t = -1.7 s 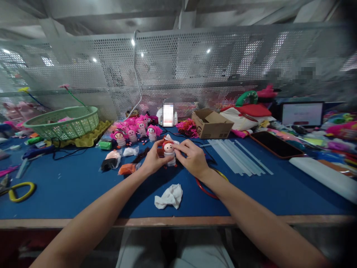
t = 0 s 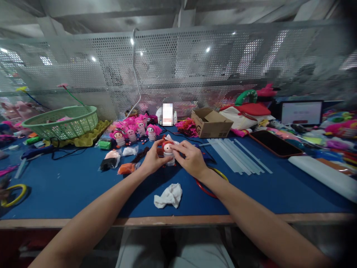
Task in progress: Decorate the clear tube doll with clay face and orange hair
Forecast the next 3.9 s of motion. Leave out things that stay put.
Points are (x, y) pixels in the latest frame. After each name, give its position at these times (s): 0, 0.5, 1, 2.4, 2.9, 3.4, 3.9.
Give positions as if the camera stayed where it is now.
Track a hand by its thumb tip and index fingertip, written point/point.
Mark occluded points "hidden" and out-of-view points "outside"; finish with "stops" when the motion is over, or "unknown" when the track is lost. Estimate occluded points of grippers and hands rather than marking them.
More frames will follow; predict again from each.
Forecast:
crumpled white wipe: (170, 196) (170, 196) (170, 196) (169, 197) (177, 193) stops
right hand: (176, 150)/(169, 146) (177, 150)/(170, 146) (179, 148)/(175, 144) (174, 189)/(173, 189) (179, 175)/(174, 175) stops

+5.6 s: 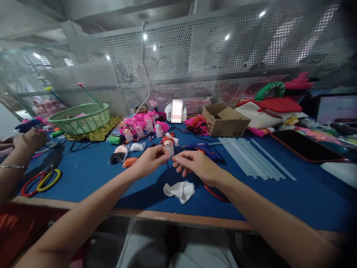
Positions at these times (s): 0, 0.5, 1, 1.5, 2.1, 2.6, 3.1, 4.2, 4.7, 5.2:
left hand: (169, 158)/(168, 161) (170, 154)/(172, 155) (174, 156)/(173, 154) (173, 156)/(172, 157) (169, 151)/(167, 149) (166, 148)/(164, 146) (173, 156)/(171, 154) (176, 160)/(174, 160) (175, 159)/(174, 160) (172, 155)/(170, 153)
right hand: (176, 162)/(173, 165) (173, 153)/(173, 156) (173, 153)/(174, 158) (173, 152)/(174, 159) (175, 152)/(177, 161) (175, 153)/(179, 163) (174, 153)/(179, 162) (172, 155)/(177, 162) (173, 154)/(176, 163) (173, 156)/(176, 160)

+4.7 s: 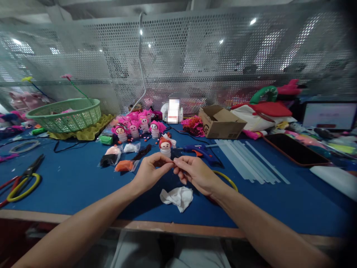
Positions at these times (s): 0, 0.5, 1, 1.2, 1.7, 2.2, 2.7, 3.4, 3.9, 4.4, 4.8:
left hand: (174, 164)/(173, 165) (171, 160)/(168, 158) (171, 161)/(169, 159) (174, 165)/(171, 161) (175, 165)/(173, 165) (176, 167)/(173, 163) (175, 168)/(172, 163) (176, 165)/(174, 166) (174, 166)/(172, 166) stops

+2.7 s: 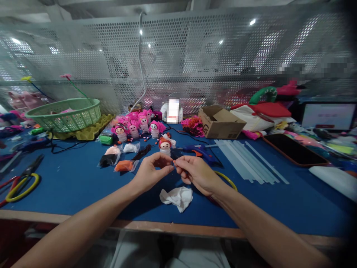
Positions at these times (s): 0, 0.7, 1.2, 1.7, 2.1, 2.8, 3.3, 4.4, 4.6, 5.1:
left hand: (175, 168)/(172, 163) (175, 166)/(174, 166) (173, 166)/(172, 166) (173, 167)/(172, 166) (170, 165)/(171, 167) (171, 163)/(170, 164) (172, 164)/(169, 165) (169, 163)/(171, 164) (170, 163)/(170, 164) (165, 155)/(164, 155)
right hand: (174, 161)/(177, 167) (173, 161)/(175, 170) (172, 162)/(176, 169) (172, 163)/(175, 167) (171, 162)/(175, 168) (171, 163)/(172, 165) (172, 161)/(173, 166) (171, 161)/(173, 166) (171, 161)/(173, 166) (174, 158)/(173, 160)

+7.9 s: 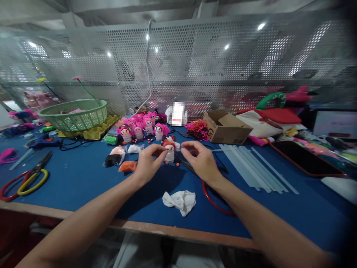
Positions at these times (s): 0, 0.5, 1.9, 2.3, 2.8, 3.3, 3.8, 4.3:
right hand: (181, 150)/(180, 147) (168, 158)/(170, 141) (169, 156)/(171, 147) stops

